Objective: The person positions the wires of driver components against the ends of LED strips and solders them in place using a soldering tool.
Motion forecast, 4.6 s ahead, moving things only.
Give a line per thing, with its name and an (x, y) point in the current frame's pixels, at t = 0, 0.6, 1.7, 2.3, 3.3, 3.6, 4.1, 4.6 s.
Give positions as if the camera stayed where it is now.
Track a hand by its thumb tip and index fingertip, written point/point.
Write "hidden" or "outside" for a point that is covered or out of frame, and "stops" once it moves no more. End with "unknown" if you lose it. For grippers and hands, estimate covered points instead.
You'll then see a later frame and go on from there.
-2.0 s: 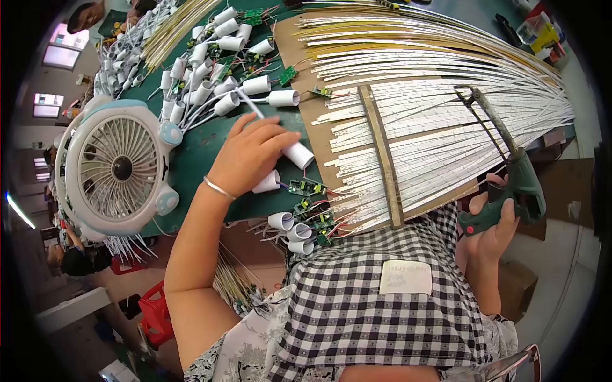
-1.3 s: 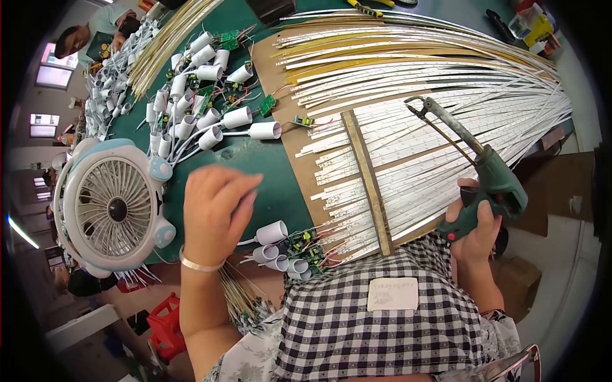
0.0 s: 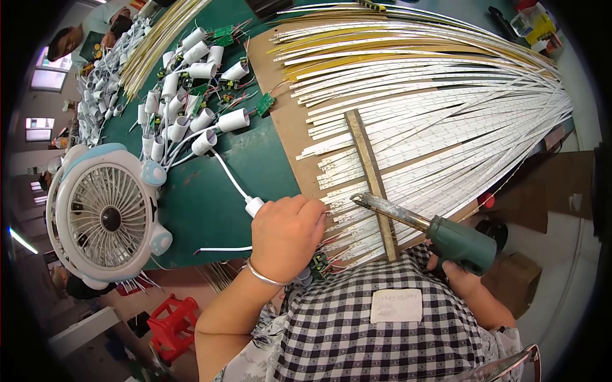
green soldering gun: (453, 241) (341, 183) (356, 182) (419, 187) (453, 259) (450, 265) (445, 267) (442, 266)
left hand: (319, 213)/(318, 212) (319, 233)/(315, 231) (311, 221)/(306, 221) (315, 222)/(312, 223) (321, 220)/(326, 216) (320, 233)/(329, 228) (320, 230)/(327, 228) (321, 235)/(328, 227)
right hand: (442, 265)/(437, 232) (333, 245)/(338, 210) (347, 238)/(340, 214) (389, 239)/(381, 210) (431, 267)/(432, 258) (427, 277)/(427, 263) (426, 280)/(426, 263) (427, 278)/(422, 266)

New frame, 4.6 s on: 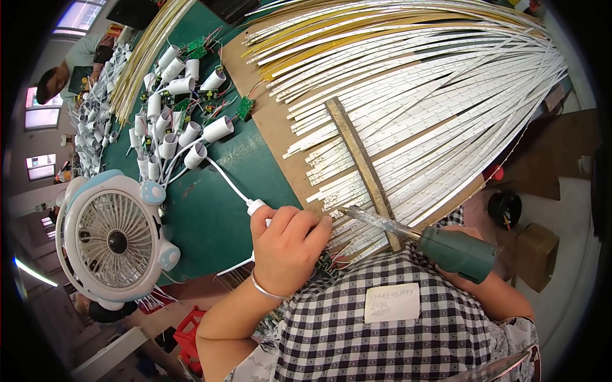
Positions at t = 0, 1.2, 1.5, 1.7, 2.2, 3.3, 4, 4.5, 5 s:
green soldering gun: (449, 250) (437, 247) (444, 248) (443, 249) (434, 250) (437, 248) (450, 243) (446, 247) (440, 247)
right hand: (434, 265)/(429, 252) (424, 258)/(420, 246) (426, 266)/(420, 249) (432, 265)/(427, 248) (423, 271)/(426, 238) (428, 277)/(430, 236) (437, 268)/(436, 236) (439, 262)/(431, 242) (433, 267)/(427, 246)

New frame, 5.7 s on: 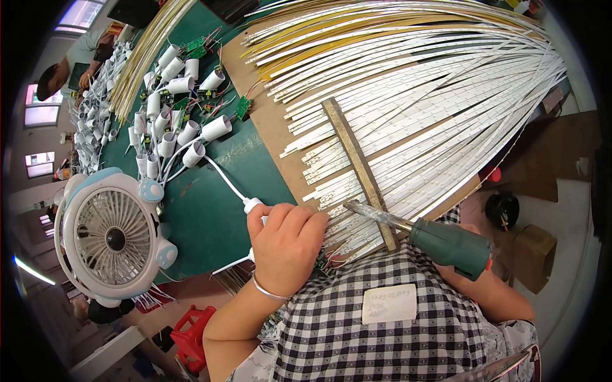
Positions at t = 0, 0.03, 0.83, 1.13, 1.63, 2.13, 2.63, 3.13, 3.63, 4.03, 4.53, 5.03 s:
green soldering gun: (444, 244) (444, 244) (445, 243) (443, 244) (439, 246) (435, 246) (448, 236) (459, 222) (477, 193) (465, 171) (460, 146) (480, 167)
white and blue desk fan: (114, 239) (114, 239) (114, 239) (114, 239) (114, 239) (114, 239) (114, 239) (114, 239) (114, 239) (114, 239) (114, 239) (124, 221)
left hand: (314, 224)/(321, 218) (315, 224)/(321, 217) (319, 221)/(320, 218) (318, 218)/(319, 216) (318, 221)/(318, 219) (317, 222)/(318, 220) (317, 222)/(318, 220) (318, 218)/(318, 216) (307, 211)/(303, 192) (212, 145)/(172, 127) (113, 267)/(98, 290) (102, 271)/(107, 270)

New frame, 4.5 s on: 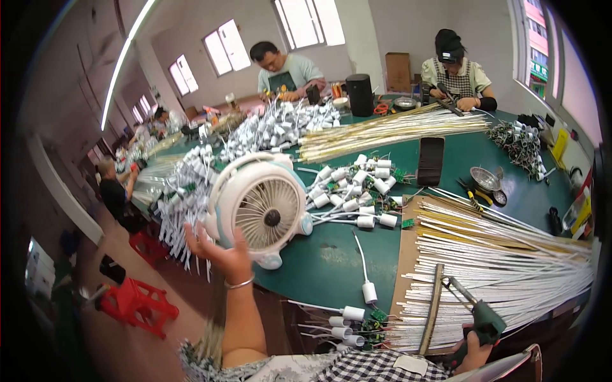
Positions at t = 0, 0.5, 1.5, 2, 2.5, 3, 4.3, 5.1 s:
green soldering gun: (485, 321) (490, 336) (501, 325) (501, 340) (500, 342) (496, 341) (488, 348) (493, 345)
white and blue desk fan: (262, 212) (259, 215) (256, 197) (252, 190) (266, 203) stops
white cap with cable and driver board: (369, 292) (369, 292) (369, 292) (369, 292) (369, 292) (363, 285) (355, 296) (355, 296)
left hand: (244, 228)/(214, 219) (208, 211)/(206, 214) (206, 184)/(206, 189) (203, 179)/(201, 185) (342, 276)/(360, 262) (345, 283)/(352, 276) (369, 358)/(383, 343) (407, 228)/(405, 216)
right hand: (470, 334)/(477, 320) (472, 349)/(480, 335) (479, 337)/(487, 319) (481, 352)/(489, 334) (482, 353)/(491, 335) (478, 351)/(484, 335) (469, 358)/(477, 339) (473, 358)/(482, 340)

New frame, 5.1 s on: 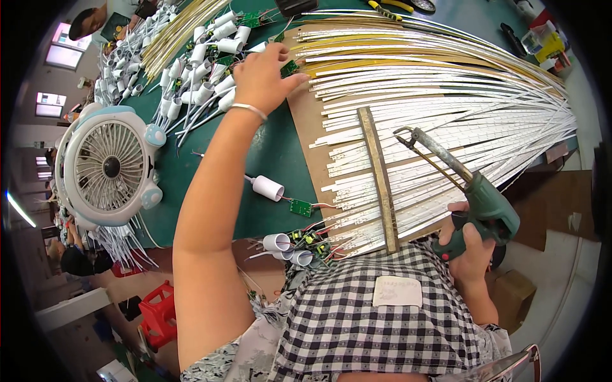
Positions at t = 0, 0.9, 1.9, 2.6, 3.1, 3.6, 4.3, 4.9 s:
green soldering gun: (489, 203) (480, 212) (467, 256) (453, 270) (450, 267) (447, 268) (438, 269) (450, 270)
white cap with cable and driver board: hidden (284, 171) (291, 183) (298, 189) stops
left hand: (295, 69)/(284, 55) (325, 206)/(330, 200) (341, 216)/(343, 214) (343, 224)/(349, 221) stops
right hand: (466, 226)/(469, 194) (455, 235)/(445, 210) (435, 270)/(435, 255) (431, 281)/(430, 267) (433, 276)/(431, 260) stops

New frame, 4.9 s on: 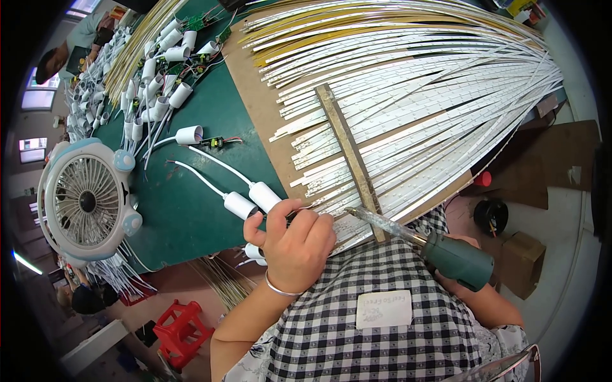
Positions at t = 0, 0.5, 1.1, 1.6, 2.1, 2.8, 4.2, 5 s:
green soldering gun: (452, 259) (448, 259) (455, 251) (453, 254) (447, 257) (440, 256) (437, 257) (474, 223)
white cap with cable and driver board: (264, 197) (264, 196) (263, 197) (264, 192) (262, 187) (260, 179) stops
left hand: (324, 225)/(326, 227) (323, 224)/(326, 227) (320, 224)/(325, 224) (326, 225)/(326, 222) (322, 220)/(321, 216) (319, 217)/(319, 213) (323, 218)/(321, 220) (323, 219)/(319, 220)
right hand: (429, 269)/(428, 251) (429, 269)/(426, 254) (435, 263)/(432, 249) (434, 262)/(431, 250) (431, 270)/(429, 253) (427, 267)/(422, 254) (423, 276)/(424, 246) (453, 252)/(451, 209)

